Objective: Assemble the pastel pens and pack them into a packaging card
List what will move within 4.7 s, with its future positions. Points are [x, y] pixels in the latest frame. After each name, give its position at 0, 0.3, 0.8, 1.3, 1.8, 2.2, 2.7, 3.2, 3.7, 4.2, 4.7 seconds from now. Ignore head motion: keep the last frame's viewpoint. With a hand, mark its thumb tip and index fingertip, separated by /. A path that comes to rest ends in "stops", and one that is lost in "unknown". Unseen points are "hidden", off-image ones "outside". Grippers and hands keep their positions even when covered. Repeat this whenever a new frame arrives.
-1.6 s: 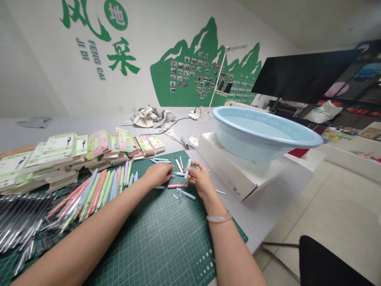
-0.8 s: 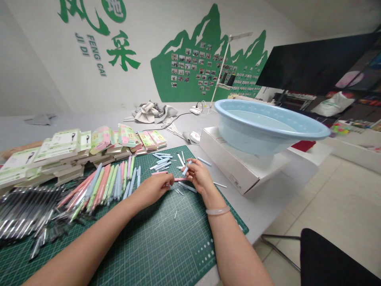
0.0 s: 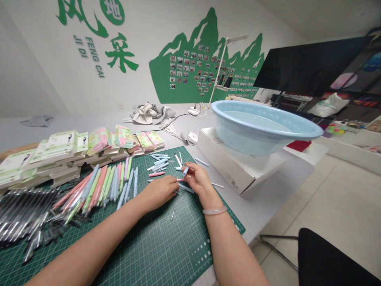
light blue pen barrel: [186, 170] [185, 172] [178, 171] [179, 171] [180, 171] [179, 174] [177, 179] [178, 173] [172, 169] [169, 170] [193, 156]
small metal pen spring: [178, 193] [176, 194] [166, 174] [164, 168] [167, 171] [167, 174] [165, 170] [164, 167] [166, 168] hidden hidden
left hand: [175, 193]/[177, 194] [171, 193]/[174, 194] [170, 174]/[168, 178] [163, 169]/[162, 166] [164, 173]/[166, 169] [168, 178]/[172, 172] [165, 173]/[167, 167] [164, 169]/[162, 167] [166, 171]/[167, 167] [166, 161]/[172, 157] [176, 158]/[179, 159]
right hand: [186, 164]/[187, 164] [186, 166]/[187, 164] [168, 172]/[169, 171] [169, 170]/[170, 171] [169, 173]/[170, 172] [167, 172]/[172, 172] [177, 166]/[173, 169] [181, 164]/[184, 166] [177, 165]/[177, 168] [171, 166]/[168, 166] [193, 155]/[194, 152]

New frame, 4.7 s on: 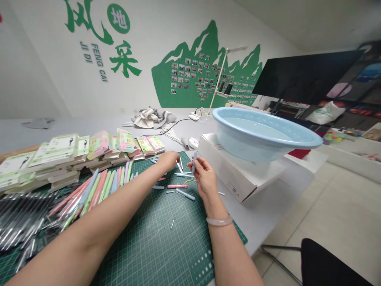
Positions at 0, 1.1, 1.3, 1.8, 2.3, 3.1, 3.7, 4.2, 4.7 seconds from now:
light blue pen barrel: [194, 162] [182, 164] [183, 168] [177, 172] [176, 177] [183, 174] [179, 178] [176, 175] [175, 175]
light blue tapered pen half: [158, 188] [158, 188] [158, 188] [158, 188] [158, 188] [154, 187] [157, 151] [164, 155] [167, 162]
white pen refill: [179, 164] [177, 156] [180, 160] [176, 159] [173, 158] [182, 158] [174, 164] [172, 164] hidden
left hand: [177, 163]/[179, 164] [178, 155]/[179, 155] [182, 159]/[191, 157] [178, 155]/[177, 159] [175, 157]/[173, 163] [160, 183]/[159, 182] [161, 152]/[164, 151] [169, 157]/[170, 156] [170, 166]/[173, 162]
right hand: [195, 162]/[195, 158] [184, 167]/[183, 164] [180, 169]/[180, 165] [178, 170]/[177, 167] [176, 172]/[174, 169] [185, 165]/[180, 164] [178, 169]/[173, 169] [176, 171]/[171, 170] [173, 173]/[172, 169]

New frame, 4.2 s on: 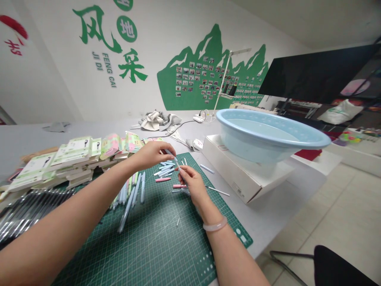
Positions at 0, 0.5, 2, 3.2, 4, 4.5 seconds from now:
light blue pen barrel: [182, 174] [180, 174] [176, 188] [174, 185] [170, 176] [163, 182]
light blue tapered pen half: [170, 154] [173, 161] [169, 167] [166, 166] [158, 163] [150, 163]
left hand: [174, 157]/[176, 156] [176, 166]/[178, 162] [172, 169]/[175, 164] [167, 165]/[169, 162] [159, 162]/[162, 160] [152, 156]/[158, 157]
right hand: [181, 170]/[176, 170] [178, 172]/[178, 169] [175, 172]/[168, 177] [175, 174]/[167, 176] [175, 182]/[166, 170] [166, 194]/[159, 179]

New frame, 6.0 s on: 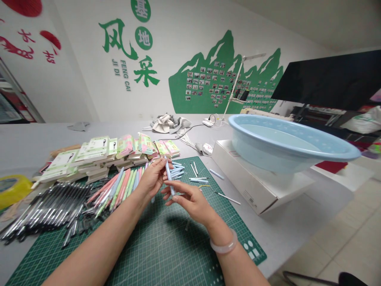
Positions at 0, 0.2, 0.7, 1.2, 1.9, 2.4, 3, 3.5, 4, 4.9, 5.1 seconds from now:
light blue pen barrel: [172, 188] [171, 189] [179, 191] [177, 188] [179, 185] [182, 194] stops
light blue tapered pen half: [168, 169] [168, 170] [174, 170] [174, 175] [174, 171] [175, 172] [177, 175] [177, 174] [173, 170] [157, 155] hidden
left hand: [168, 160]/[170, 161] [168, 159]/[170, 161] [173, 164]/[177, 164] [175, 167]/[171, 170] [177, 168]/[179, 169] [180, 171]/[176, 173] [178, 170]/[179, 173] [180, 172]/[180, 173] [178, 169]/[170, 173] [158, 150]/[158, 153] [172, 180]/[163, 186]
right hand: [173, 199]/[166, 183] [172, 198]/[165, 184] [179, 184]/[173, 182] [174, 188]/[175, 185] [173, 190]/[179, 187] [179, 182]/[175, 183] [179, 182]/[175, 180] [179, 182]/[176, 180] [177, 184]/[174, 183] [180, 182]/[175, 183] [180, 182]/[176, 183]

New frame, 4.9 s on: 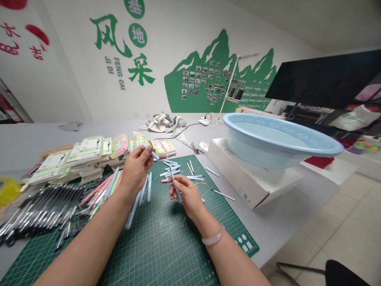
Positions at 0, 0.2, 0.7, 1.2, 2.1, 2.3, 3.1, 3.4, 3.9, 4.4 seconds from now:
light blue pen barrel: [178, 192] [178, 192] [203, 177] [202, 178] [191, 184] stops
light blue tapered pen half: [152, 153] hidden hidden hidden hidden hidden hidden hidden [161, 185] [155, 184]
white pen refill: [172, 174] [172, 174] [202, 159] [201, 160] [187, 167] stops
left hand: [153, 149]/[153, 152] [168, 178]/[158, 184] [180, 162]/[180, 162] [191, 155]/[190, 154] [185, 153]/[184, 152] [185, 154]/[184, 153] [166, 177]/[161, 178] [157, 189]/[154, 190] [163, 188]/[170, 183] [163, 183]/[166, 179]
right hand: [175, 180]/[170, 181] [176, 180]/[171, 181] [203, 165]/[200, 164] [202, 165]/[198, 165] [188, 172]/[185, 171] stops

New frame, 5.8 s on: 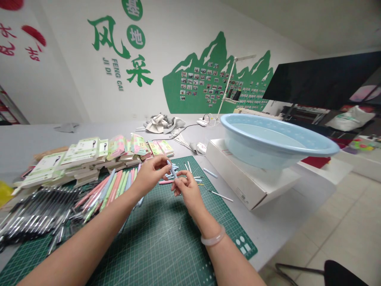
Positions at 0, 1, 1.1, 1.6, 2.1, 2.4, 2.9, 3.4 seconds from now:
light blue pen barrel: [178, 182] [175, 192] [175, 192] [175, 193] [176, 194] [174, 185] [167, 181] [137, 177]
light blue tapered pen half: [172, 168] [170, 171] [170, 171] [170, 172] [170, 174] [165, 169] [159, 169] [136, 160]
left hand: [172, 166]/[172, 164] [171, 170]/[172, 164] [173, 172]/[172, 168] [171, 171]/[177, 167] [170, 171]/[173, 170] [164, 166]/[167, 164] [158, 163]/[160, 163] [141, 163]/[140, 167]
right hand: [176, 179]/[177, 176] [174, 178]/[168, 184] [174, 179]/[167, 184] [175, 178]/[171, 185] [174, 180]/[171, 181] [175, 180]/[170, 177] [170, 186]/[166, 179] [174, 181]/[170, 177]

